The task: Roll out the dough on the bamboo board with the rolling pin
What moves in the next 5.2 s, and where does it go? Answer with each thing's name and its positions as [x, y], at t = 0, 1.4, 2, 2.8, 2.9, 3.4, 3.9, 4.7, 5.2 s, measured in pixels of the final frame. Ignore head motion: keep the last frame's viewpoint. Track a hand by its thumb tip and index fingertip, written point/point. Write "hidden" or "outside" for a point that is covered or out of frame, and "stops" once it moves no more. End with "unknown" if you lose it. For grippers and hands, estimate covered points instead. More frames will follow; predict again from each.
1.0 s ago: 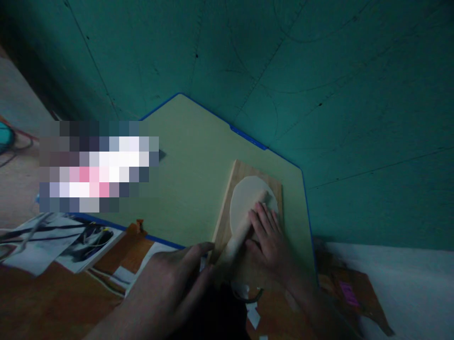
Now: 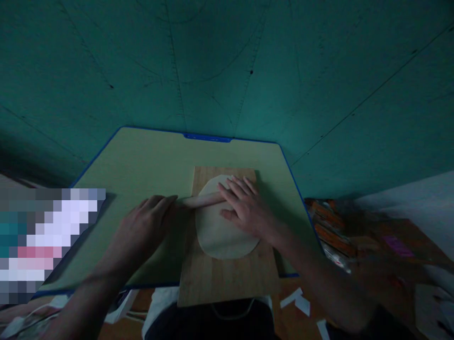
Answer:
wooden rolling pin: [195, 202] [175, 174] [180, 175] stops
left hand: [174, 208]/[178, 201] [167, 189]/[170, 197] [170, 190]/[172, 197] [171, 190]/[173, 196] [171, 188]/[172, 197] [172, 189]/[175, 191] [171, 187]/[174, 194] [170, 189]/[172, 195] [171, 189]/[171, 197]
right hand: [217, 211]/[217, 186] [222, 181]/[219, 179] [226, 177]/[223, 175] [214, 198]/[213, 178] [218, 199]/[216, 178] [200, 276]/[204, 225] [214, 202]/[215, 181] [305, 153]/[272, 175] [305, 173]/[288, 174]

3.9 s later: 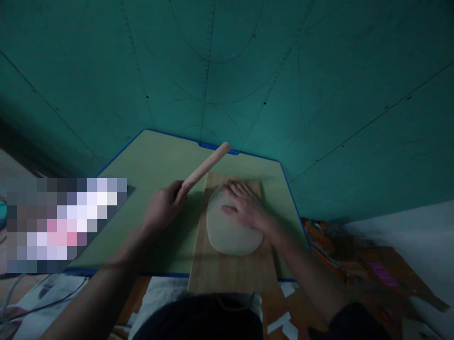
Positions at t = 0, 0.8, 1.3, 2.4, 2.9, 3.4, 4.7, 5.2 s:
right hand: [221, 206]/[223, 187] [305, 172]/[275, 188] [304, 189]/[289, 188] [326, 199]/[288, 192] [311, 214]/[299, 215] unknown

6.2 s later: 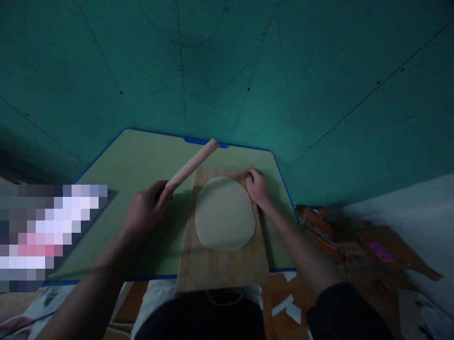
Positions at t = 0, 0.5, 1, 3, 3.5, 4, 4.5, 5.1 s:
wooden rolling pin: [179, 178] [179, 177] [178, 176] [182, 179] [166, 192] [166, 193] [162, 193] [152, 195]
bamboo cutting board: [223, 225] [218, 232] stops
left hand: [172, 189]/[172, 191] [172, 188]/[172, 192] [171, 188]/[170, 193] [175, 190]/[173, 194] [156, 207]/[157, 212] [154, 211]/[156, 215] [153, 212]/[155, 218] [143, 213]/[146, 221]
right hand: [248, 177]/[241, 173] [248, 186]/[244, 174] [257, 252]/[247, 242] [310, 234]/[302, 225] [194, 248]/[197, 218] [217, 236]/[222, 208] [253, 217]/[257, 197] [249, 194]/[254, 180]

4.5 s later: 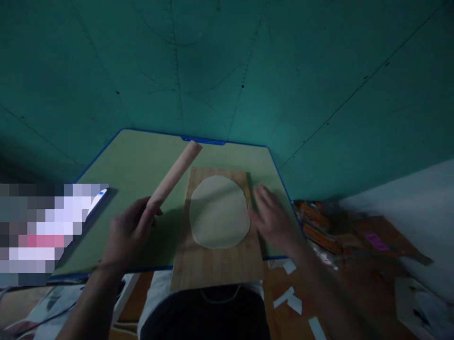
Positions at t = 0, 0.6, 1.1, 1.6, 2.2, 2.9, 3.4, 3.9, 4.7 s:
wooden rolling pin: [163, 189] [154, 191] [142, 196] [207, 234] [213, 209] [222, 200] [216, 208] [159, 190] [173, 204]
left hand: [155, 207]/[157, 213] [146, 208]/[149, 216] [135, 214]/[139, 221] [193, 237]/[198, 233] [196, 198]/[197, 192] [216, 195]/[203, 178] [216, 213]/[210, 191] [167, 195]/[163, 205] [216, 181]/[209, 184]
right hand: [251, 210]/[255, 192] [247, 189]/[252, 175] [254, 194]/[258, 182] [250, 216]/[247, 196] [232, 180]/[228, 174] [231, 175]/[228, 170] [228, 196]/[228, 184] [236, 180]/[231, 172] [227, 180]/[224, 178]

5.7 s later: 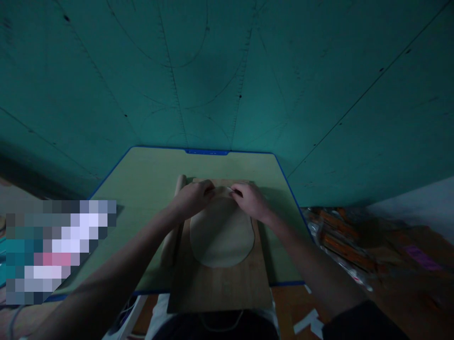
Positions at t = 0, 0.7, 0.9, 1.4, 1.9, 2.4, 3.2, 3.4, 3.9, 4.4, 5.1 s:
flat round sheet of dough: [222, 228] [222, 235] [222, 236] [223, 242] [222, 238] [222, 236] [221, 230] [222, 229] [222, 226] stops
left hand: [213, 192]/[212, 196] [209, 208]/[213, 202] [203, 211]/[213, 206] [204, 214]/[211, 222] [204, 205]/[210, 211] [204, 202]/[210, 204] [205, 196]/[211, 199] [204, 195]/[212, 198] [207, 191]/[209, 196] [199, 193]/[202, 193] [212, 265]/[217, 266]
right hand: [231, 193]/[229, 199] [235, 211]/[229, 214] [234, 209]/[224, 199] [239, 208]/[228, 209] [237, 194]/[230, 198] [236, 191]/[231, 194] [237, 185]/[233, 188] [237, 184]/[234, 188] [235, 183]/[233, 186] [242, 188]/[239, 184] [229, 263]/[228, 259]

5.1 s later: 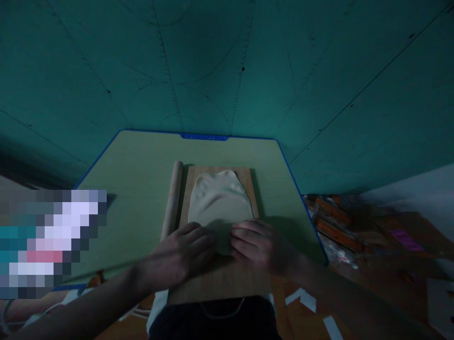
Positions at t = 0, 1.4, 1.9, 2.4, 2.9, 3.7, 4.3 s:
left hand: [213, 254]/[218, 255] [211, 236]/[220, 231] [200, 247]/[217, 245] [199, 240]/[209, 233] [186, 240]/[202, 234] [174, 263]/[192, 251] [197, 268]/[218, 257]
right hand: [230, 252]/[230, 248] [246, 231]/[235, 226] [258, 223]/[242, 225] [253, 218]/[244, 219] [264, 220]/[251, 221] [274, 239]/[262, 235] [251, 262]/[240, 255]

